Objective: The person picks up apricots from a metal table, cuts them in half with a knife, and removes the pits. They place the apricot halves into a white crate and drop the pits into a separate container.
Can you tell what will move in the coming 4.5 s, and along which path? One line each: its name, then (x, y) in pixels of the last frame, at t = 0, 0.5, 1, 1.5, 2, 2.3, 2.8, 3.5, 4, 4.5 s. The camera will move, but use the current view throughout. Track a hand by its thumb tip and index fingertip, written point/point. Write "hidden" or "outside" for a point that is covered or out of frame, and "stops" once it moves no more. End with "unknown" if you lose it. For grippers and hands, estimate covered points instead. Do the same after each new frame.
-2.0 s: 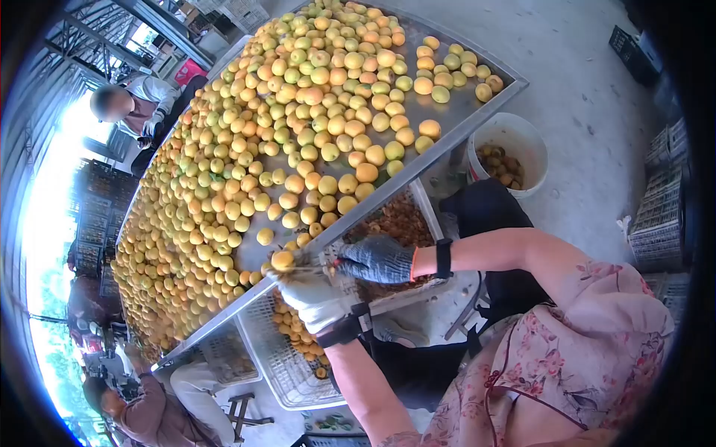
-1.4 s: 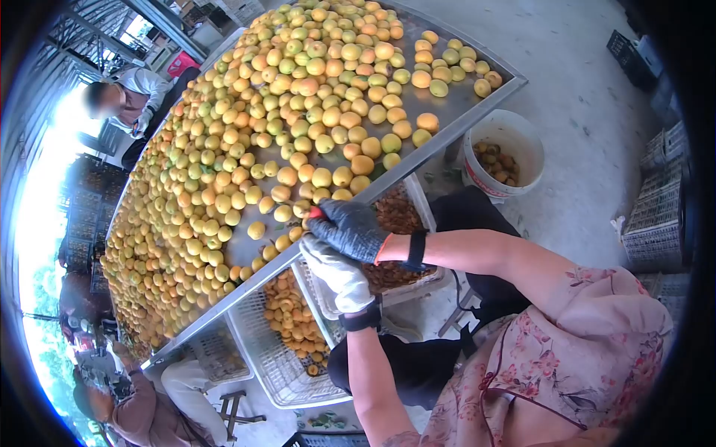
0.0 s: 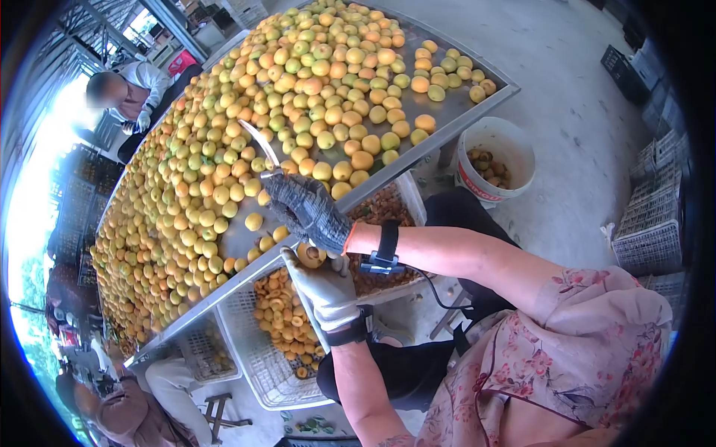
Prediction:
curved knife with red handle: (272, 168) (320, 133) (320, 121) (316, 135) (329, 138) (314, 142) (310, 205) (311, 203) (318, 232) (320, 230)
yellow apricot: (311, 255) (323, 227) (317, 224) (318, 223) (321, 225) (317, 223) hidden hidden hidden hidden
yellow apricot: (254, 221) (254, 221) (254, 221) (254, 221) (254, 221) (254, 221) (254, 221) (263, 215) (290, 228) (299, 228)
left hand: (280, 251)/(314, 245) (304, 225)/(323, 210) (296, 220)/(317, 206) (298, 222)/(315, 201) (297, 222)/(320, 220) (295, 217)/(321, 211) (268, 247)/(269, 251) (257, 222)/(255, 203) (281, 236)/(290, 225) (285, 234)/(301, 221)
right hand: (274, 191)/(262, 190) (323, 147)/(311, 158) (320, 137)/(309, 144) (313, 150)/(304, 163) (324, 144)/(328, 170) (313, 161)/(317, 178) (319, 222)/(318, 209) (324, 206)/(327, 210) (329, 233)/(323, 231) (325, 235)/(326, 233)

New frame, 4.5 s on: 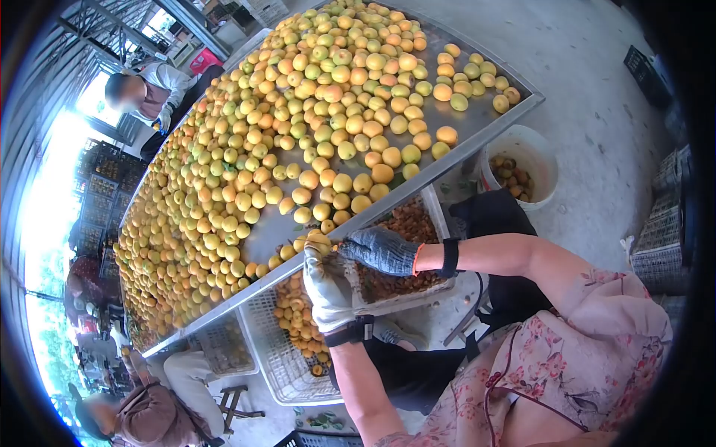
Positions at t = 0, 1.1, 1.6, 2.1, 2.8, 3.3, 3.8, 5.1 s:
curved knife with red handle: (338, 247) (346, 243) (349, 226) (351, 209) (273, 230) (319, 167) (350, 146) (328, 246)
yellow apricot: (318, 244) (325, 241) (321, 237) (338, 224) (317, 274) (341, 257) (350, 241) (344, 258)
left hand: (303, 251)/(320, 237) (311, 242)/(328, 225) (313, 242)/(324, 229) (342, 235)/(351, 225) (293, 272)/(320, 264) (316, 250)/(342, 247) (328, 237)/(338, 217) (311, 255)/(325, 236)
right hand: (342, 252)/(344, 249) (349, 250)/(351, 246) (354, 233)/(354, 230) (345, 218)/(355, 222) (280, 246)/(271, 246) (313, 183)/(300, 185) (350, 168)/(341, 167) (345, 251)/(339, 238)

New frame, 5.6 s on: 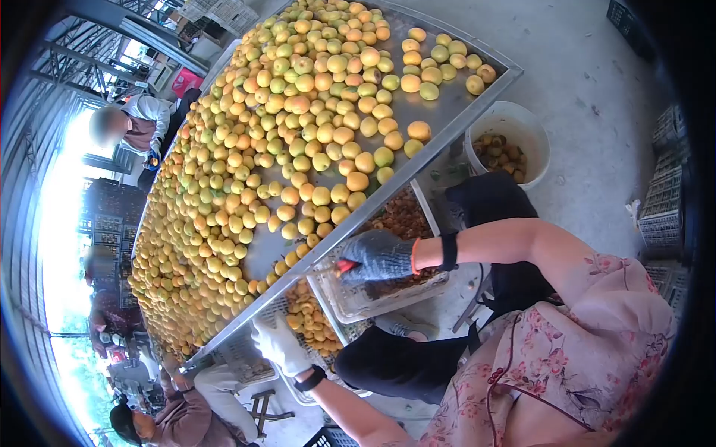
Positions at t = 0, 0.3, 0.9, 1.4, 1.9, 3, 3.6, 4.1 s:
curved knife with red handle: (338, 267) (340, 210) (342, 240) (340, 219) (395, 104) (312, 267) (306, 266) (311, 263)
left hand: (273, 316)/(254, 322) (268, 225)/(260, 218) (416, 136)/(417, 131) (363, 166)/(356, 151) (373, 172)/(365, 156) (277, 278)/(271, 260) (274, 273)/(281, 256) (274, 273)/(292, 250)
right hand: (345, 279)/(346, 264) (350, 225)/(355, 215) (359, 261)/(357, 233) (356, 236)/(358, 214) (388, 110)/(384, 117) (321, 270)/(323, 263) (313, 273)/(312, 267) (313, 270)/(324, 272)

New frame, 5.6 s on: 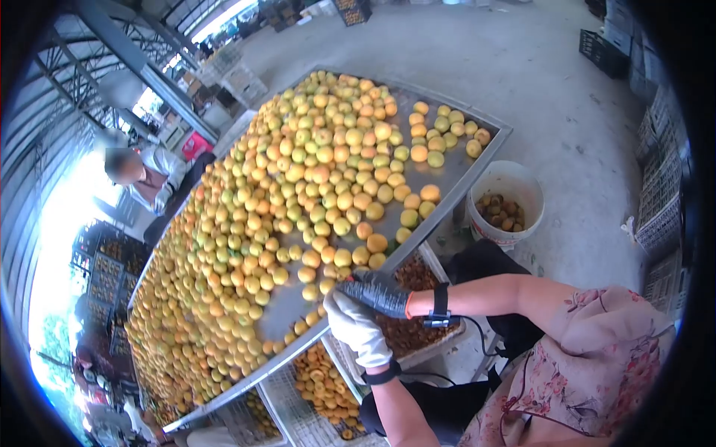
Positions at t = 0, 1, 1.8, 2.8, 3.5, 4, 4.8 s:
curved knife with red handle: (343, 279) (317, 290) (280, 332) (274, 302) (302, 293) (330, 249) (337, 242)
yellow apricot: (335, 291) (330, 345) (299, 377) (318, 362) (330, 339) (336, 325) (338, 322)
left hand: (338, 295)/(335, 289) (309, 343)/(334, 333) (308, 373)/(292, 370) (291, 364)/(309, 357) (307, 337)/(315, 318) (318, 324)/(322, 311) (318, 315)/(331, 312)
right hand: (339, 286)/(346, 292) (321, 303)/(315, 304) (284, 346)/(279, 341) (270, 323)/(269, 329) (289, 316)/(282, 303) (316, 265)/(322, 280) (322, 259)/(324, 269)

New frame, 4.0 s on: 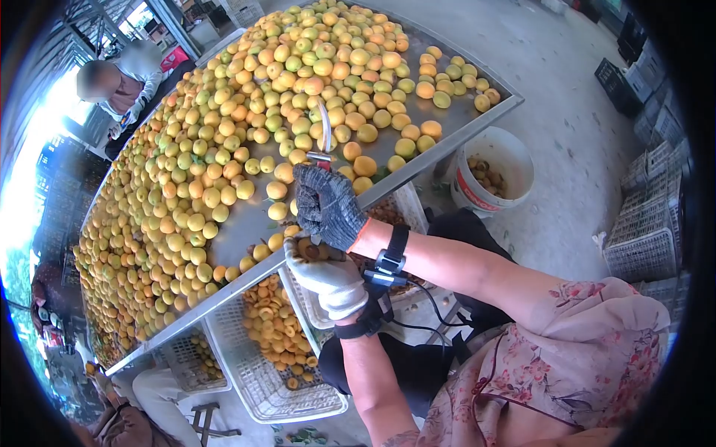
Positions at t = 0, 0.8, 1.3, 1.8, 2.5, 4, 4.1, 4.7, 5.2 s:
curved knife with red handle: (326, 149) (335, 143) (338, 147) (347, 149) (356, 148) (301, 248) (298, 255) (288, 275) (290, 277)
yellow apricot: (310, 250) (316, 245) (320, 245) (334, 238) hidden hidden hidden hidden hidden
yellow-orange apricot: hidden hidden hidden hidden hidden (254, 253) (251, 258) (242, 281) (230, 311)
left hand: (289, 245)/(295, 231) (292, 233)/(309, 231) (291, 230)/(308, 225) (315, 226)/(327, 221) (247, 241)/(227, 241) (264, 267)/(232, 245) (262, 272)/(232, 249) (258, 291)/(236, 270) (238, 320)/(221, 301)
right hand: (303, 166)/(308, 185) (312, 160)/(312, 172) (310, 160)/(315, 174) (321, 165)/(321, 176) (356, 153)/(349, 164) (312, 257)/(304, 251) (309, 262)/(301, 254) (299, 282)/(286, 273) (313, 283)/(296, 284)

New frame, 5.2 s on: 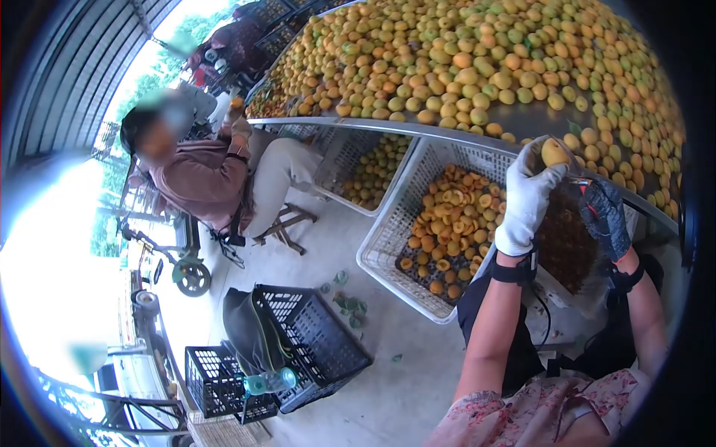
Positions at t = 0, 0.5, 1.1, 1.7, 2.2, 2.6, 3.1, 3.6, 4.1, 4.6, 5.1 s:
curved knife with red handle: (582, 183) (567, 186) (572, 174) (586, 175) (594, 175) (595, 198) (619, 147) (619, 157) (641, 140) (628, 139) (609, 140)
yellow-orange apricot: (556, 153) (536, 164) (560, 148) (576, 151) (589, 155) (573, 145) (615, 165) (606, 160) (609, 173) (585, 172) hidden
left hand: (560, 165)/(552, 141) (544, 176)/(535, 149) (544, 147)/(563, 140) (567, 147)/(573, 141) (585, 152)/(590, 148) (573, 150)/(577, 144) (619, 171)/(610, 157) (609, 164)/(612, 168) (598, 150)/(619, 168) (571, 148)/(594, 160) (541, 152)/(521, 142)
right hand: (587, 204)/(583, 191) (577, 208)/(572, 188) (576, 183)/(571, 171) (592, 185)/(583, 175) (599, 183)/(592, 183) (601, 205)/(596, 198) (622, 159)/(613, 151) (615, 159)/(615, 164) (639, 152)/(629, 146) (628, 148)/(615, 151) (609, 159)/(594, 150)

